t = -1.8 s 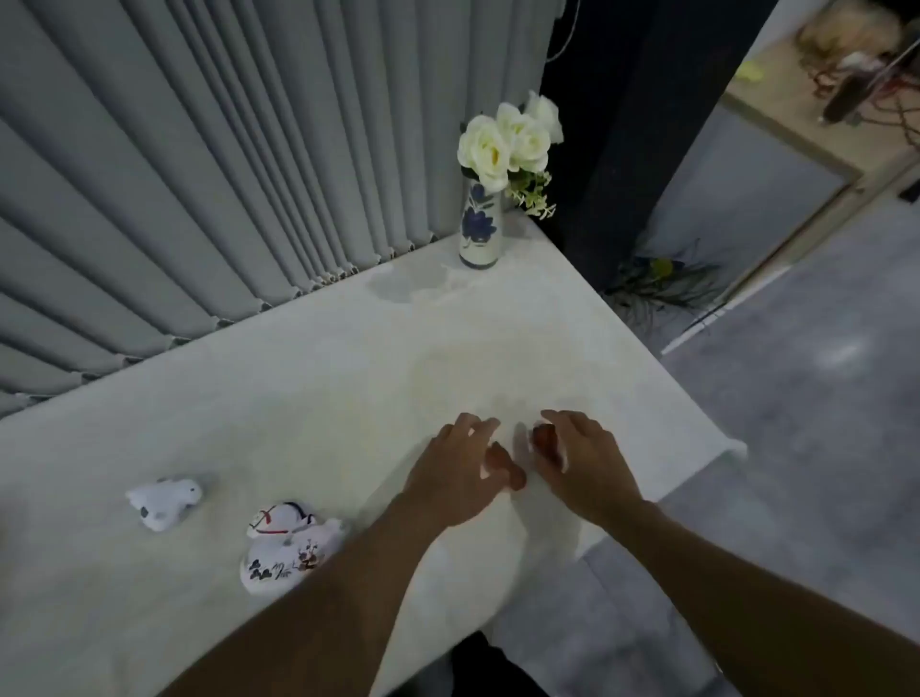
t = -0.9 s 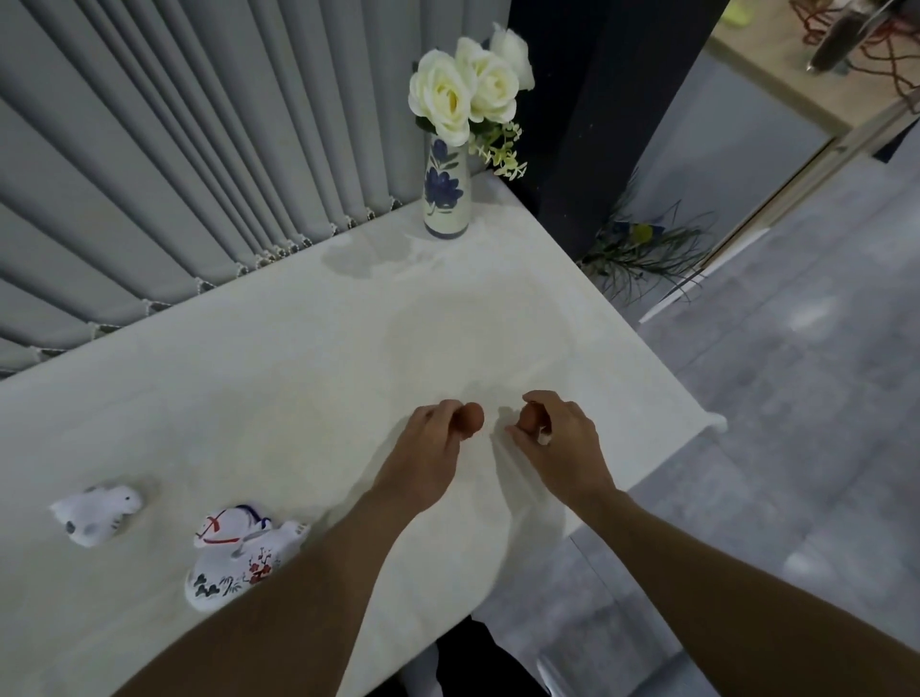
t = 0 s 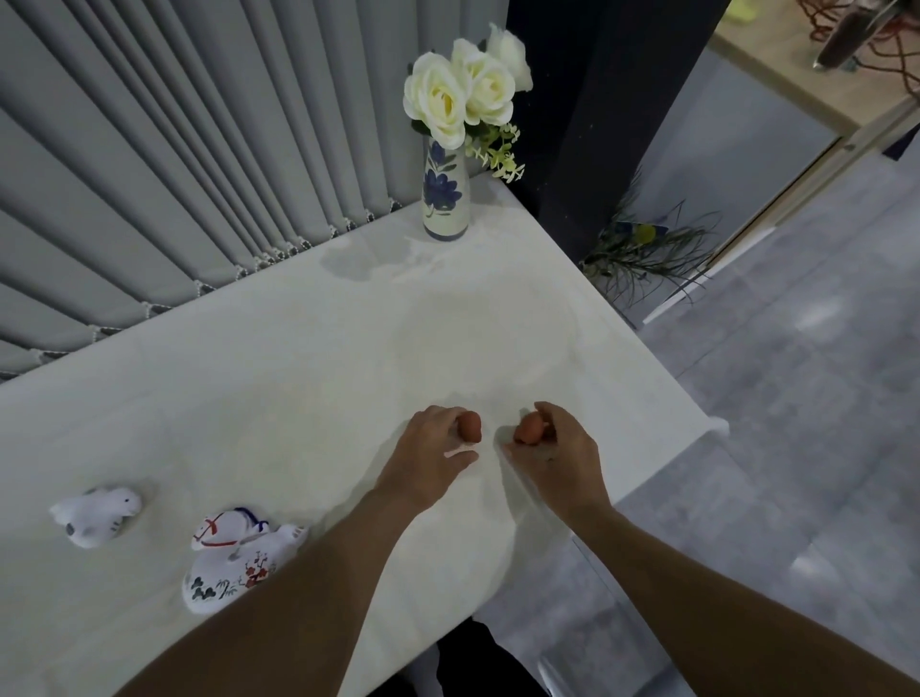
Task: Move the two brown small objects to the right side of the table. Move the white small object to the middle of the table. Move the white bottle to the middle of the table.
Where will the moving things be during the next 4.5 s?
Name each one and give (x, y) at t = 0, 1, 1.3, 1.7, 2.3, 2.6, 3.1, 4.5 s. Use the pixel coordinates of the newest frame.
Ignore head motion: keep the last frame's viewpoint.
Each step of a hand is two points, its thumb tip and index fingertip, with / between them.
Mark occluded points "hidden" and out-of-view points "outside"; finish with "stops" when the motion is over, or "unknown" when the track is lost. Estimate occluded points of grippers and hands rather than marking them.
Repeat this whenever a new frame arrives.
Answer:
white ceramic animal with purple cord: (240, 558) (247, 566) (251, 522) (254, 493) stops
small white spotted figurine: (95, 514) (95, 514) (95, 514) (95, 514) (107, 522) (118, 499) (109, 502) (78, 519)
left hand: (473, 456)/(475, 434) (255, 542)/(230, 527) (243, 514)/(208, 501) (256, 512)/(211, 505) (88, 549)/(85, 530) (104, 534)/(80, 513) (115, 529)/(77, 486) outside
right hand: (508, 444)/(529, 414) (341, 531)/(360, 460) (340, 533)/(360, 462) (340, 532)/(360, 463) (175, 679)/(181, 593) (152, 671)/(161, 571) (144, 669)/(152, 571) outside

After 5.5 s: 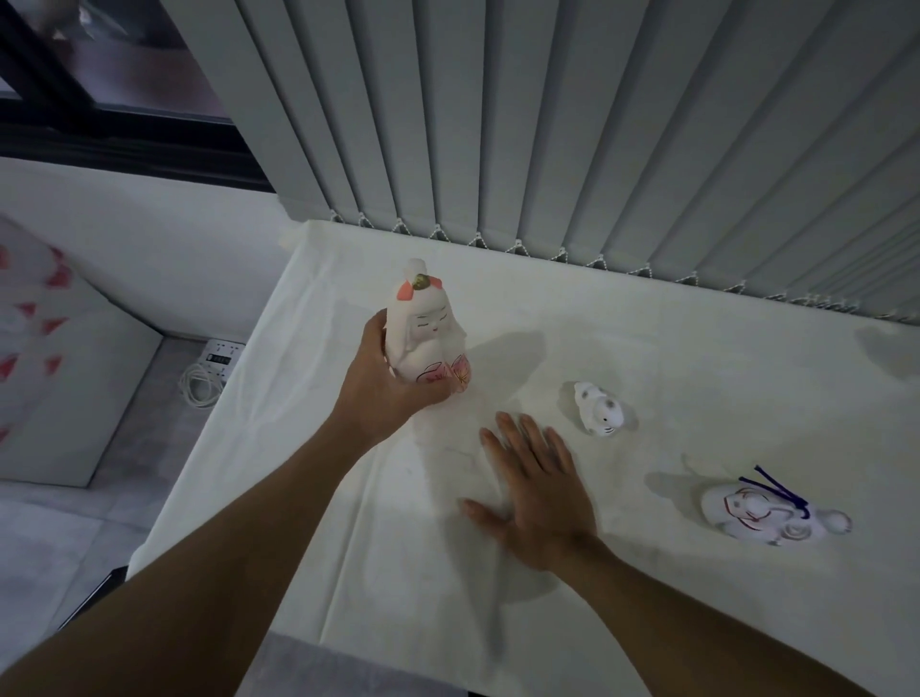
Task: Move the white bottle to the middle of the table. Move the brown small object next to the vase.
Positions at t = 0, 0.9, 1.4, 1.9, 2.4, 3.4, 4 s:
white bottle-shaped ceramic doll: (425, 333) (453, 324) (793, 291) outside outside outside outside
left hand: (458, 388)/(419, 322) (457, 376)/(441, 320) (789, 359)/(746, 276) outside outside outside outside
right hand: (468, 495)/(489, 428) (445, 408)/(467, 320) (724, 375)/(794, 299) outside outside outside outside

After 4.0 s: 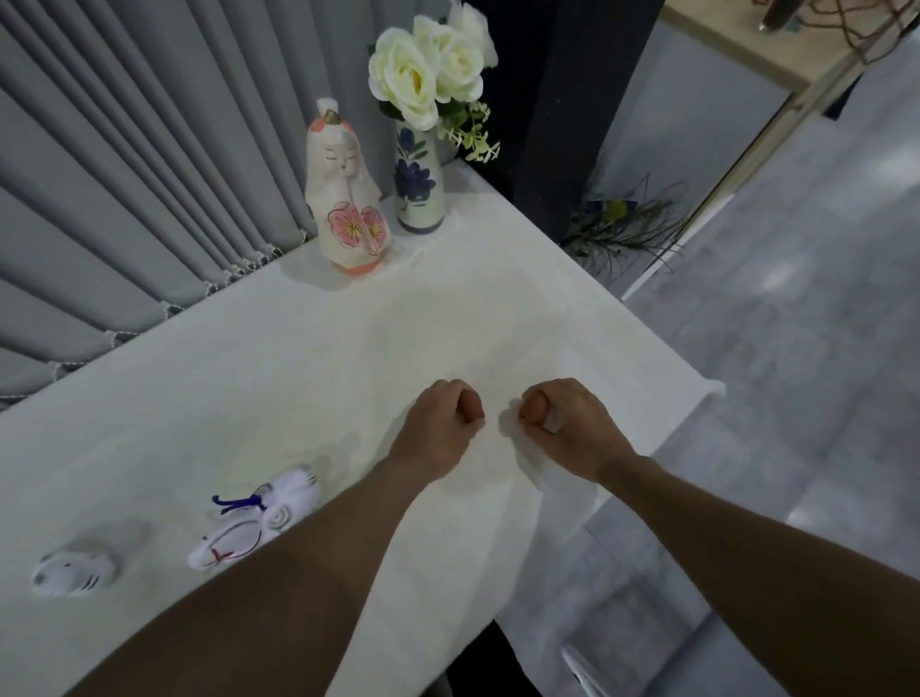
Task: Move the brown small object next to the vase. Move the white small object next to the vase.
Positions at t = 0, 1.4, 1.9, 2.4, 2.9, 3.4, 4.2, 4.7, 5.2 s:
small brown clay figurine: (469, 405) (423, 252) stops
small brown clay figurine: (535, 408) (462, 247) stops
white ceramic animal with purple cord: (259, 519) (259, 519) (259, 519) (259, 519) (259, 519) (287, 485) (388, 294) (400, 288) (389, 300)
left hand: (477, 420)/(476, 419) (434, 267)/(423, 254) (435, 269)/(422, 254) (435, 298)/(408, 269) (352, 406)/(318, 380) (301, 515)/(276, 456) (408, 319)/(381, 284) (418, 310)/(389, 276) (337, 377)/(292, 329)
right hand: (523, 423)/(532, 422) (456, 262)/(462, 243) (451, 264)/(462, 245) (436, 296)/(476, 267) (382, 449)/(405, 391) (380, 459)/(402, 396) (437, 335)/(465, 291) (436, 334)/(463, 290) (369, 415)/(400, 363)

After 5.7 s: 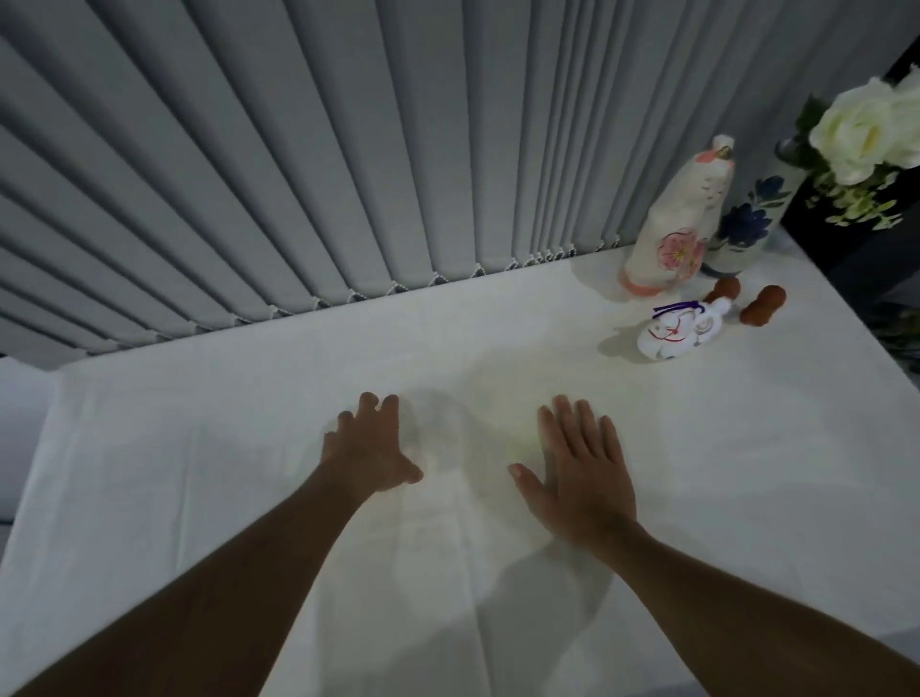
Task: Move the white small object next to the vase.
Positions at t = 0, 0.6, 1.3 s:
small white spotted figurine: (412, 414) (454, 394) (612, 312)
left hand: (421, 473)/(393, 406) (463, 410)/(452, 379) (614, 333)/(601, 302)
right hand: (519, 464)/(547, 408) (581, 451)/(610, 406) (657, 403)/(694, 370)

